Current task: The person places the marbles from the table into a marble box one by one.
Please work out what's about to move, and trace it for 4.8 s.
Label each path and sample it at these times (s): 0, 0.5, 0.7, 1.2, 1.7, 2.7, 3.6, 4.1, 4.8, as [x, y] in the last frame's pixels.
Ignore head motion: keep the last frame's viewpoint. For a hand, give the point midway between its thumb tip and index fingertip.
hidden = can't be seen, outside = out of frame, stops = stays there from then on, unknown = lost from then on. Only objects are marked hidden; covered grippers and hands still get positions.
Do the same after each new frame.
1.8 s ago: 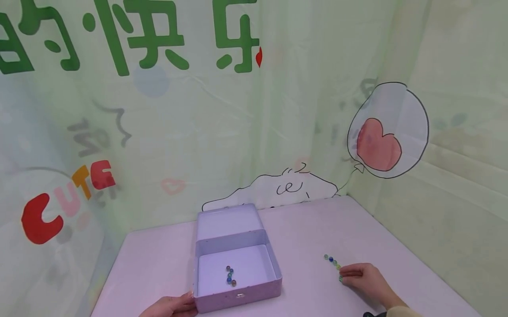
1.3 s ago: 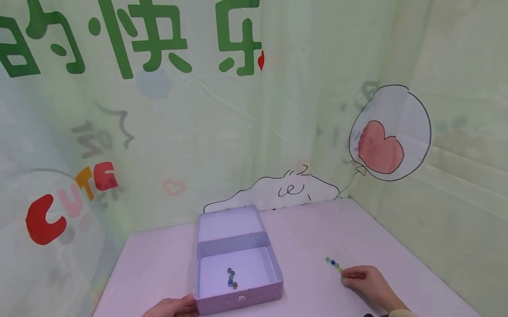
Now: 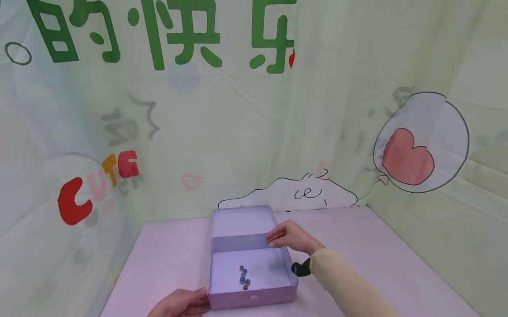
green glass marble: [268, 243] [263, 258] [261, 265] [255, 281] stops
pale teal glass marble: [353, 275] [353, 275] [353, 275] [353, 275] [353, 275] [353, 275] [360, 254] [339, 245] [279, 244]
right hand: [280, 242] [268, 261] [269, 262] [271, 260] [315, 240] [367, 270] [370, 252] [347, 240] [288, 240]

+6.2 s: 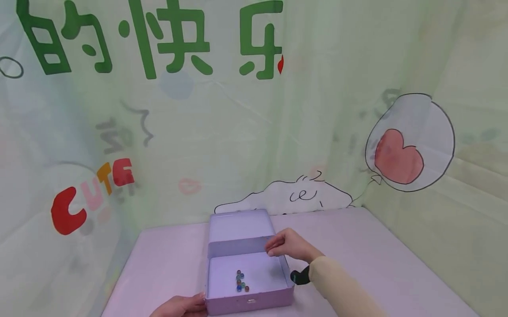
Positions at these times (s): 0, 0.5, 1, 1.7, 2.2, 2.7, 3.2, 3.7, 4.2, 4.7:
yellow glass marble: [353, 280] [353, 280] [353, 280] [353, 280] [356, 261] [303, 248] [255, 250] [253, 265] [251, 286] [251, 286]
right hand: [279, 250] [356, 246] [367, 273] [362, 274] [364, 254] [314, 242] [267, 246] [266, 266] [266, 266] [289, 247]

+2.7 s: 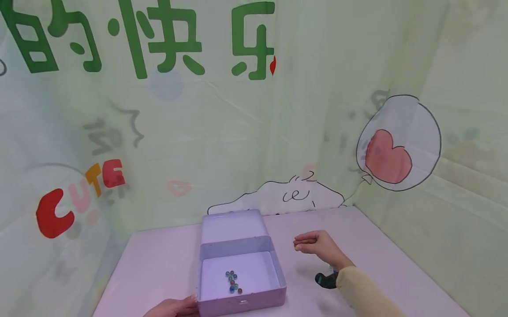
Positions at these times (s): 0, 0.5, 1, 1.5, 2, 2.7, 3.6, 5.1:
yellow glass marble: [296, 247] [247, 250] [244, 266] [240, 287] stops
blue glass marble: [335, 271] [335, 271] [335, 271] [335, 271] [335, 271] [335, 271] [336, 272] [340, 248]
right hand: [307, 242] [260, 247] [259, 267] [259, 266] [282, 247] [343, 245] [346, 266] [351, 242]

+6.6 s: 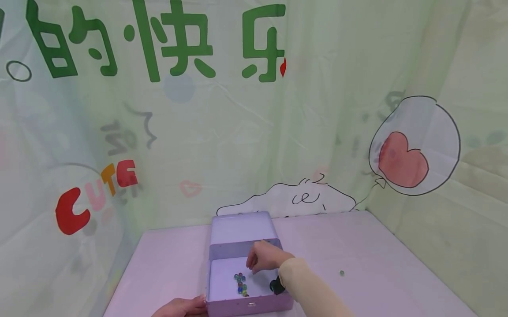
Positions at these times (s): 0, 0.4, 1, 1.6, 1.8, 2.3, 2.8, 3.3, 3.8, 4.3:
blue glass marble: [251, 269] [245, 283] stops
green glass marble: [342, 273] [342, 273] [342, 273] [342, 273] [342, 273] [342, 273] [339, 271] [330, 241] [265, 247] hidden
right hand: [262, 270] [262, 266] [321, 237] [350, 247] [355, 260] [353, 268] [349, 265] [341, 236] [277, 245] unknown

